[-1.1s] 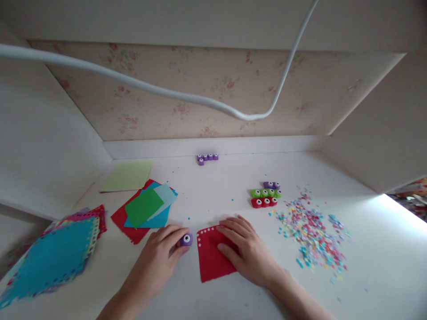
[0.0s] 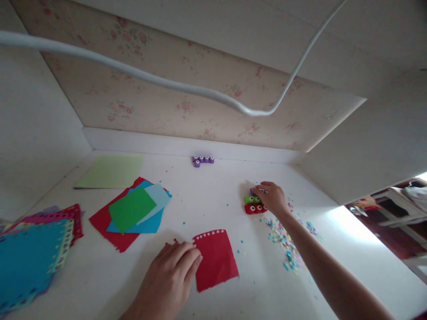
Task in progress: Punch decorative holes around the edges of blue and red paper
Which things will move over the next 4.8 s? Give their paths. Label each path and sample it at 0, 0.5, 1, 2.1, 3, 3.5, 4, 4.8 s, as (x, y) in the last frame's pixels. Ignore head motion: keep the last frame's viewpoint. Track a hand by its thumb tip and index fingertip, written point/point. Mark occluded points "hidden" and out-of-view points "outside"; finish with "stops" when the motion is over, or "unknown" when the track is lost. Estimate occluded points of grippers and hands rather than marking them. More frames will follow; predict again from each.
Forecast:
red paper square with punched holes: (216, 259) (216, 259) (216, 259) (219, 247) (227, 240) (225, 242) (221, 247) (215, 251)
small purple craft punch: (197, 164) (197, 164) (196, 163) (188, 234) (197, 240) (198, 243) (200, 246) (202, 246)
left hand: (196, 257)/(202, 260) (199, 273)/(203, 281) (202, 272)/(205, 280) (190, 247)/(195, 240) (195, 244)/(197, 234) (198, 246)/(199, 235) (200, 253)/(199, 238) (196, 250)/(199, 240)
right hand: (254, 187)/(254, 189) (224, 178)/(223, 176) (195, 164)/(195, 162) (226, 242)/(224, 219) (232, 231)/(231, 219) (230, 233)/(229, 220) (228, 243)/(226, 226) (224, 253)/(215, 235)

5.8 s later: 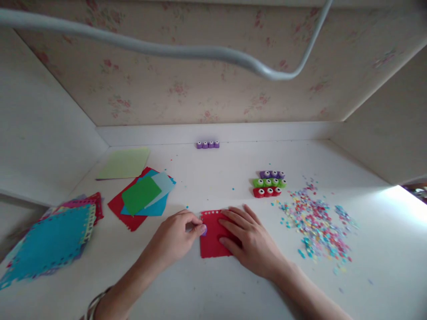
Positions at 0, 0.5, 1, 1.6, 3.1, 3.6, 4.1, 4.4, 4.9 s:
red paper square with punched holes: (218, 234) (217, 235) (218, 239) (217, 238) (219, 234) (216, 235) (216, 235) (216, 236) (210, 243)
left hand: (203, 226)/(202, 230) (204, 226)/(198, 229) (209, 227)/(202, 226) (197, 222)/(193, 231) (208, 227)/(201, 226) (210, 231)/(202, 232) (197, 232)/(198, 221) (201, 240)/(204, 225) (198, 238)/(202, 233)
right hand: (222, 238)/(217, 222) (223, 238)/(217, 222) (222, 244)/(218, 230) (223, 243)/(218, 229) (223, 240)/(218, 223) (222, 240)/(217, 224) (222, 240)/(216, 224) (223, 238)/(217, 222) (197, 236)/(196, 241)

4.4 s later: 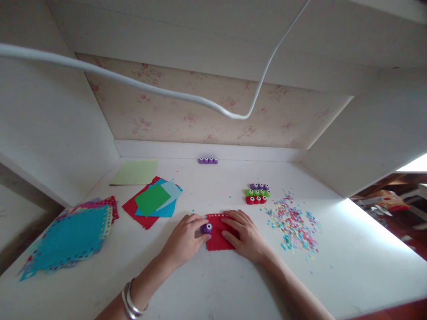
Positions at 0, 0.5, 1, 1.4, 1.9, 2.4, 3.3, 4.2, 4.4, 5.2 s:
red paper square with punched holes: (220, 231) (217, 233) (220, 239) (220, 239) (220, 239) (220, 239) (220, 239) (226, 229) (230, 225) (223, 221)
small purple craft punch: (207, 228) (204, 229) (202, 229) (202, 229) (202, 229) (202, 228) (203, 228) (205, 220) (215, 231) (250, 183)
left hand: (208, 234)/(210, 222) (206, 233)/(208, 229) (204, 231)/(207, 233) (200, 229)/(207, 232) (201, 229)/(206, 234) (199, 231)/(203, 237) (204, 231)/(207, 230) (204, 224)/(206, 217) (212, 233)/(215, 225) (218, 250)/(224, 245)
right hand: (225, 232)/(220, 220) (207, 227)/(205, 233) (209, 230)/(210, 232) (208, 229)/(208, 231) (207, 229)/(209, 232) (207, 230)/(209, 232) (206, 229)/(207, 230) (232, 222)/(225, 211) (225, 238)/(220, 217) (252, 180)/(251, 181)

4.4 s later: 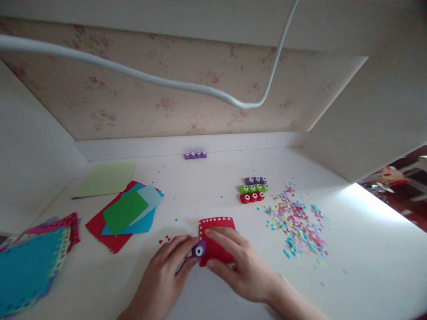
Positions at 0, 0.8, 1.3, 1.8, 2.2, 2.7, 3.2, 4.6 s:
red paper square with punched holes: (218, 240) (210, 234) (210, 234) (210, 234) (210, 234) (210, 234) (213, 228) (217, 227)
small purple craft punch: (198, 250) (244, 179) stops
small purple craft punch: (204, 154) (204, 154) (204, 154) (204, 154) (208, 158) (194, 203) (193, 233) (193, 239)
left hand: (194, 254)/(198, 242) (204, 275)/(212, 266) (204, 274)/(211, 264) (206, 276)/(207, 254) (203, 274)/(207, 253) (188, 256)/(197, 252) (190, 240)/(191, 222) (190, 242)/(192, 232)
right hand: (210, 262)/(202, 234) (244, 176)/(244, 177) (241, 179)/(243, 182) (204, 164)/(203, 155) (202, 160)/(203, 159) (192, 205)/(187, 196) (219, 224)/(216, 204) (222, 216)/(226, 202)

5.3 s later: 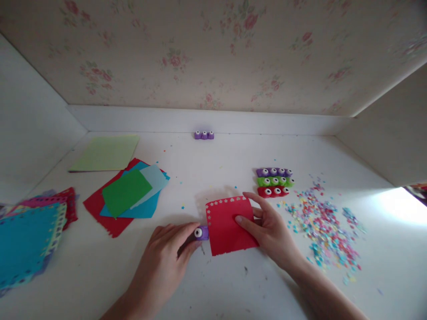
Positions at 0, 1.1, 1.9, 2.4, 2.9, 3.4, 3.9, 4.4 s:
red paper square with punched holes: (232, 226) (221, 231) (220, 232) (220, 229) (221, 231) stops
small purple craft punch: (201, 234) (204, 236) (203, 235) (207, 238) (181, 233) (199, 247) (211, 240) (280, 166)
left hand: (198, 239)/(201, 225) (199, 241)/(203, 229) (207, 231)/(206, 228) (208, 231)/(201, 238) (185, 226)/(186, 232) (194, 249)/(201, 233) (193, 259)/(194, 232) (187, 282)/(204, 281)
right hand: (240, 215)/(242, 195) (228, 241)/(219, 221) (226, 243)/(219, 223) (227, 245)/(220, 224) (228, 247)/(221, 226) (222, 261)/(213, 233) (216, 245)/(207, 232) (282, 162)/(285, 162)

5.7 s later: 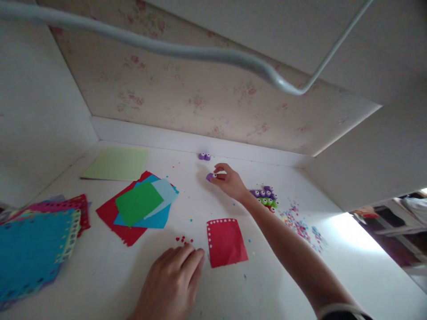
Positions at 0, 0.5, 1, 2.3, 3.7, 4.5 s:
red paper square with punched holes: (226, 242) (226, 242) (237, 238) (222, 242) stops
small purple craft punch: (211, 177) (203, 239) (204, 242) (212, 250) (212, 254) (192, 246)
left hand: (198, 259)/(206, 256) (203, 248)/(205, 230) (203, 248)/(206, 235) (207, 254)/(211, 244) (210, 244)/(210, 250) (193, 251)/(198, 240)
right hand: (212, 179)/(214, 169) (225, 237)/(223, 213) (245, 230)/(244, 216) (231, 254)/(222, 236) (232, 256)/(223, 239) (232, 256)/(225, 240)

